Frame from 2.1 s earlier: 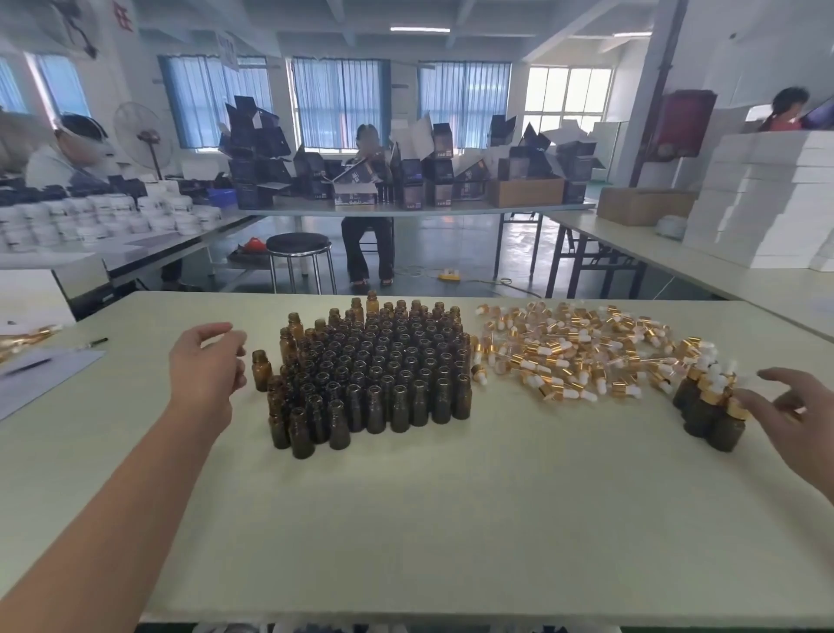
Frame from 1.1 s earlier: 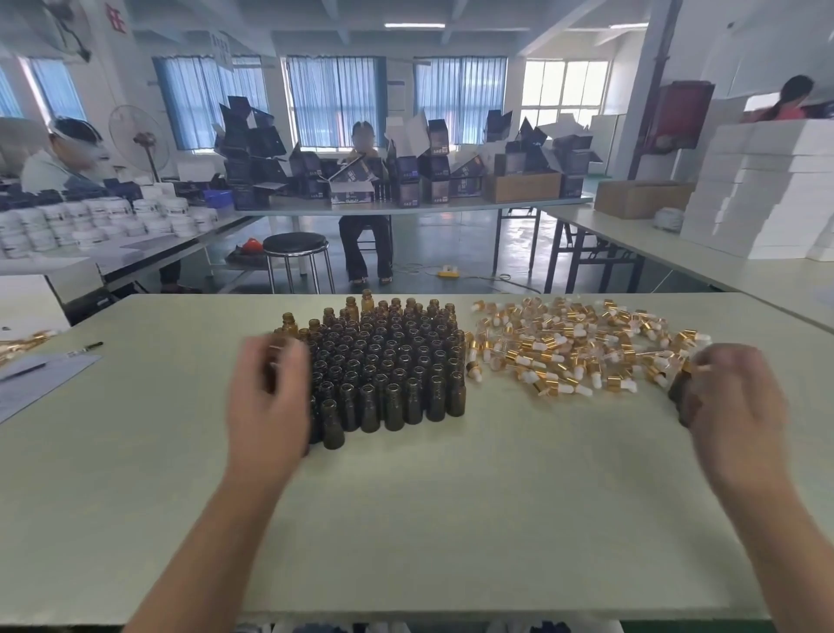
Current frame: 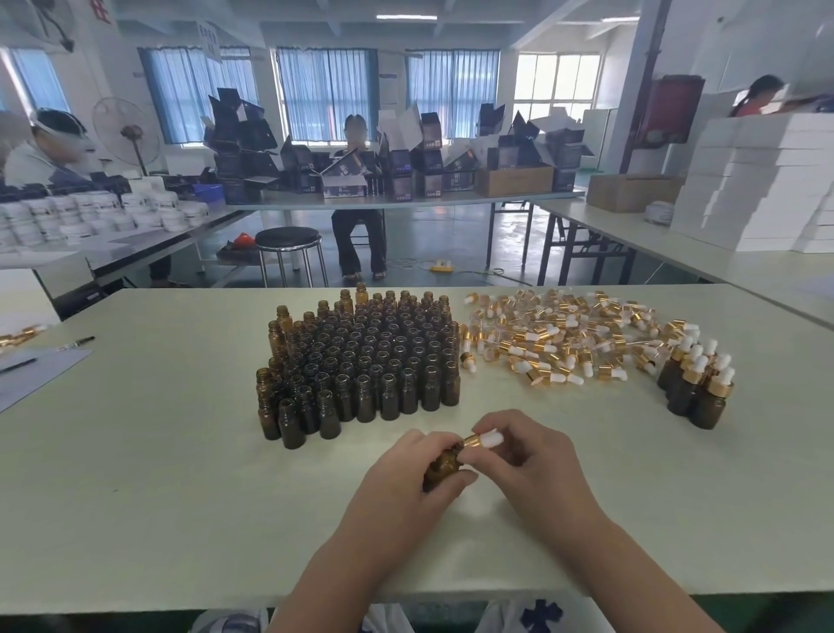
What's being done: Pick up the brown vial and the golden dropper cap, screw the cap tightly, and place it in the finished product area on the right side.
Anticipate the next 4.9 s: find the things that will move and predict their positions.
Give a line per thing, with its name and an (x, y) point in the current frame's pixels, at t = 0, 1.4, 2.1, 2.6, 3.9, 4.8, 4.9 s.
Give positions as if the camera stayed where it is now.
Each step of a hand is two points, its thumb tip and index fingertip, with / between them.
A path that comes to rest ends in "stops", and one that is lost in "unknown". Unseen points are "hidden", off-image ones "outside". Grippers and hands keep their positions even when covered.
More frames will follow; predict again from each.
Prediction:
brown glass vial: (443, 466) (438, 465) (441, 461) (657, 423) (732, 407) stops
gold dropper cap with white bulb: (482, 441) (472, 455) (474, 444) (675, 401) (744, 381) stops
left hand: (474, 470)/(472, 443) (471, 477)/(460, 454) (470, 461)/(451, 454) (454, 456)/(452, 451) (448, 461)/(454, 469) (242, 348)/(240, 330) (256, 344)/(249, 325)
right hand: (468, 451)/(470, 440) (483, 428)/(496, 470) (481, 433)/(473, 431) (677, 389)/(675, 389) (746, 346)/(752, 351) (486, 365)/(466, 339) (483, 370)/(461, 345)

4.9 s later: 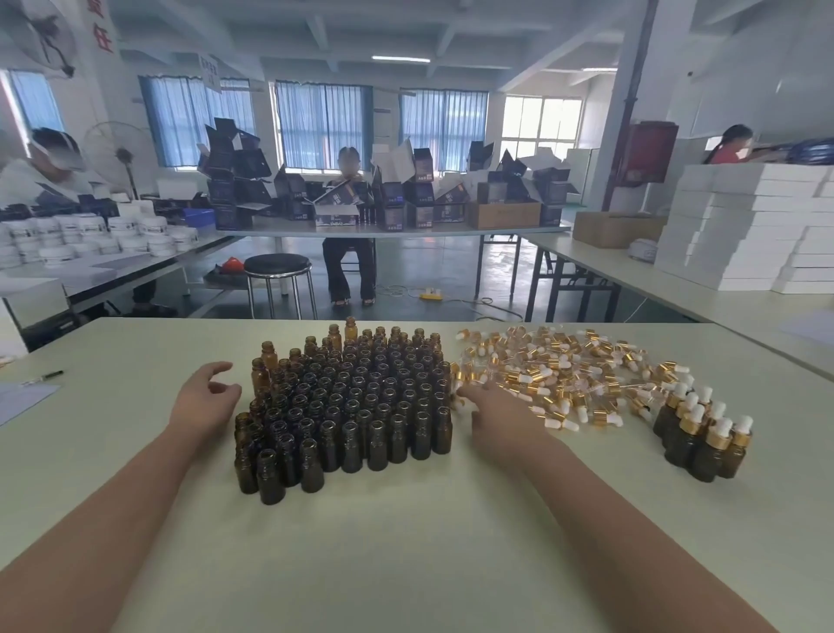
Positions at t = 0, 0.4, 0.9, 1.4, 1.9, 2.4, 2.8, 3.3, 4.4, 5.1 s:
brown glass vial: (261, 377) (262, 374) (216, 354) (407, 497) (394, 506) (383, 504) (384, 506) (384, 513) stops
gold dropper cap with white bulb: hidden hidden hidden (475, 402) (497, 383) (447, 452) (423, 469) (418, 489) stops
left hand: (238, 384)/(231, 363) (271, 375)/(260, 359) (220, 345)/(207, 340) (418, 500)/(427, 488) (410, 504)/(417, 488) (402, 503)/(410, 482) (404, 509)/(407, 487) (410, 515)/(406, 490) (413, 514)/(409, 490) (415, 516)/(414, 497)
right hand: (476, 414)/(453, 387) (469, 416)/(449, 383) (461, 411)/(453, 382) (459, 416)/(471, 397) (504, 380)/(488, 368) (452, 429)/(442, 447) (432, 457)/(421, 456) (422, 463)/(427, 491) (421, 467)/(446, 506) (426, 471)/(430, 484)

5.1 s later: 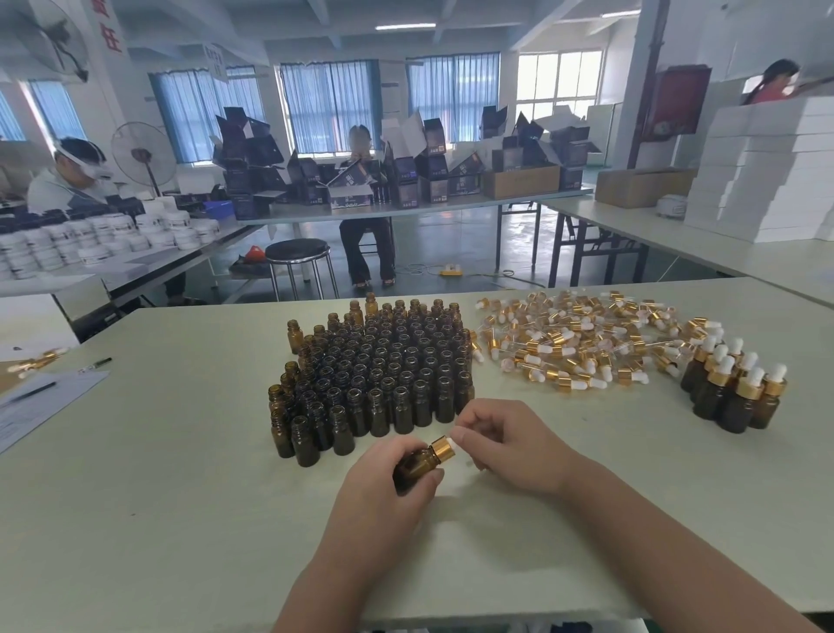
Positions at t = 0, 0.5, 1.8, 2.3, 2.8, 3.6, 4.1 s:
brown glass vial: (416, 466) (448, 425) (787, 422) (764, 422) stops
gold dropper cap with white bulb: (444, 448) (478, 396) (797, 398) (777, 396) stops
gold dropper cap with white bulb: (517, 405) (517, 405) (470, 447) (473, 449) (537, 471) (546, 427) (531, 437)
left hand: (440, 469)/(439, 452) (456, 477)/(441, 442) (442, 466)/(445, 478) (443, 469)/(446, 480) (499, 484)/(507, 489) (268, 339)/(265, 306) (297, 332)/(293, 327)
right hand: (449, 429)/(454, 440) (485, 376)/(482, 401) (792, 382)/(795, 392) (778, 377)/(770, 374) (528, 441)/(508, 438) (548, 406)/(532, 415) (530, 419)/(518, 425)

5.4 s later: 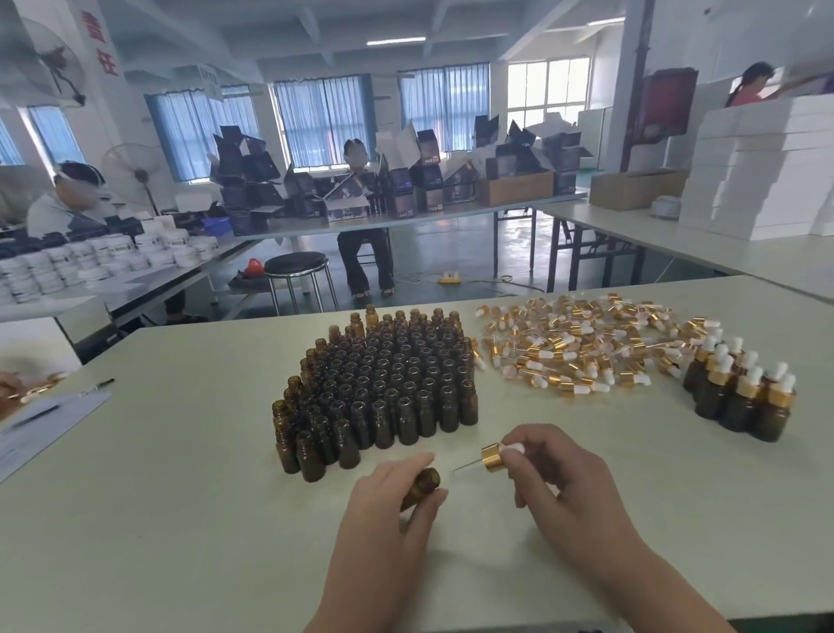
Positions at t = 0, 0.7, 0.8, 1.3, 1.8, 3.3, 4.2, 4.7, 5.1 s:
brown glass vial: (420, 487) (435, 515) (434, 514) (434, 512) (442, 516) (441, 519) (444, 522) (443, 516) (550, 491)
gold dropper cap with white bulb: (498, 456) (502, 471) (510, 463) (487, 482) (480, 494) (477, 496) (479, 505) (482, 493) (568, 464)
left hand: (448, 490)/(443, 449) (469, 523)/(450, 482) (468, 521)/(450, 483) (453, 519)/(445, 472) (461, 527)/(456, 488) (461, 528)/(456, 487) (463, 533)/(460, 492) (467, 528)/(443, 508) (439, 502)/(438, 513)
right hand: (506, 454)/(497, 448) (512, 469)/(500, 462) (521, 463)/(508, 454) (500, 481)/(486, 475) (487, 486)/(477, 493) (487, 490)/(492, 500) (498, 487)/(500, 512) (499, 488)/(492, 486) (582, 460)/(570, 458)

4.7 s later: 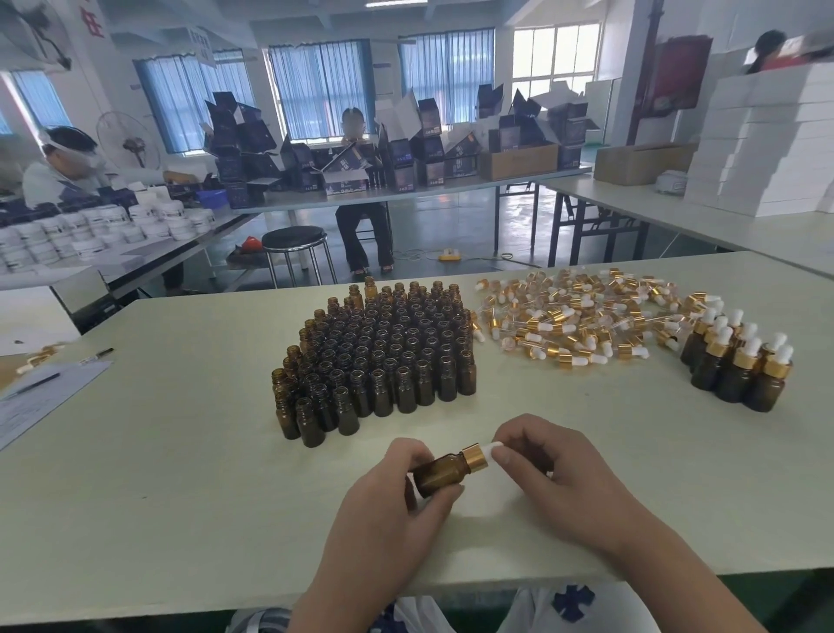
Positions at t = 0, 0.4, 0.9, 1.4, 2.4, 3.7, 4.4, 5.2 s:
brown glass vial: (439, 474) (544, 452) outside (773, 321) hidden hidden hidden hidden
gold dropper cap with white bulb: (478, 456) (563, 428) outside (785, 295) hidden hidden hidden hidden
left hand: (462, 489)/(440, 470) (435, 464)/(434, 474) (429, 471)/(432, 485) (428, 473)/(432, 490) (429, 471)/(433, 489) (354, 278)/(340, 268) (375, 291)/(378, 290) (378, 278)/(374, 305)
right hand: (495, 450)/(487, 450) (577, 423)/(565, 423) outside (783, 272)/(793, 283) (740, 277)/(744, 279) (525, 354)/(525, 337) (524, 350)/(523, 334) (524, 356)/(522, 342)

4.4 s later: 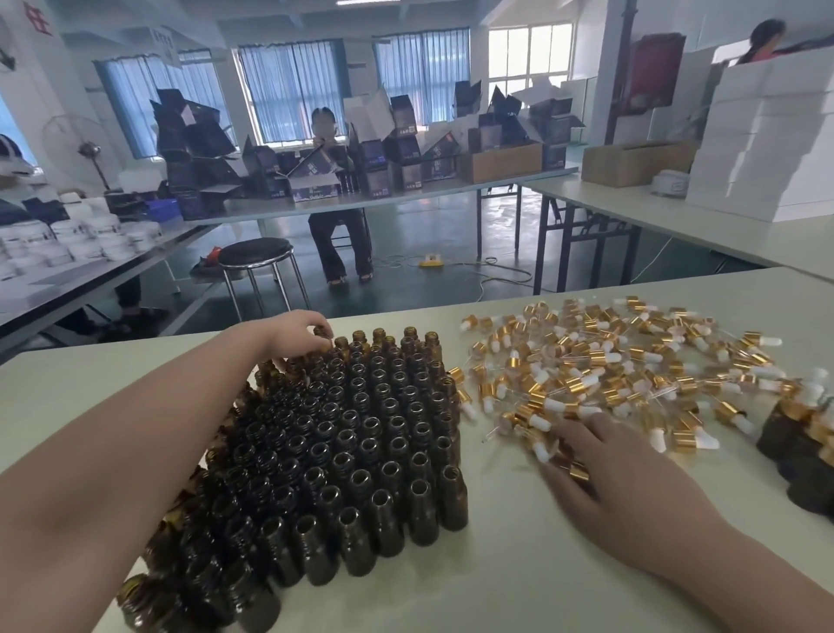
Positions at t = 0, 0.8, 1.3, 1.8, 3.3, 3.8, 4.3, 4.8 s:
brown glass vial: (154, 608) (154, 608) (154, 608) hidden (152, 623) outside outside outside
gold dropper cap with white bulb: (575, 470) (575, 470) (575, 470) (575, 470) hidden (653, 609) outside outside
left hand: (329, 341)/(333, 338) (330, 327)/(327, 361) (351, 299)/(347, 307) (395, 313)/(387, 332) (154, 627)/(157, 606) outside outside outside
right hand: (539, 453)/(535, 418) (541, 464)/(534, 432) (539, 467)/(533, 433) (542, 466)/(535, 431) (639, 526)/(626, 478) (626, 614)/(605, 542) outside outside

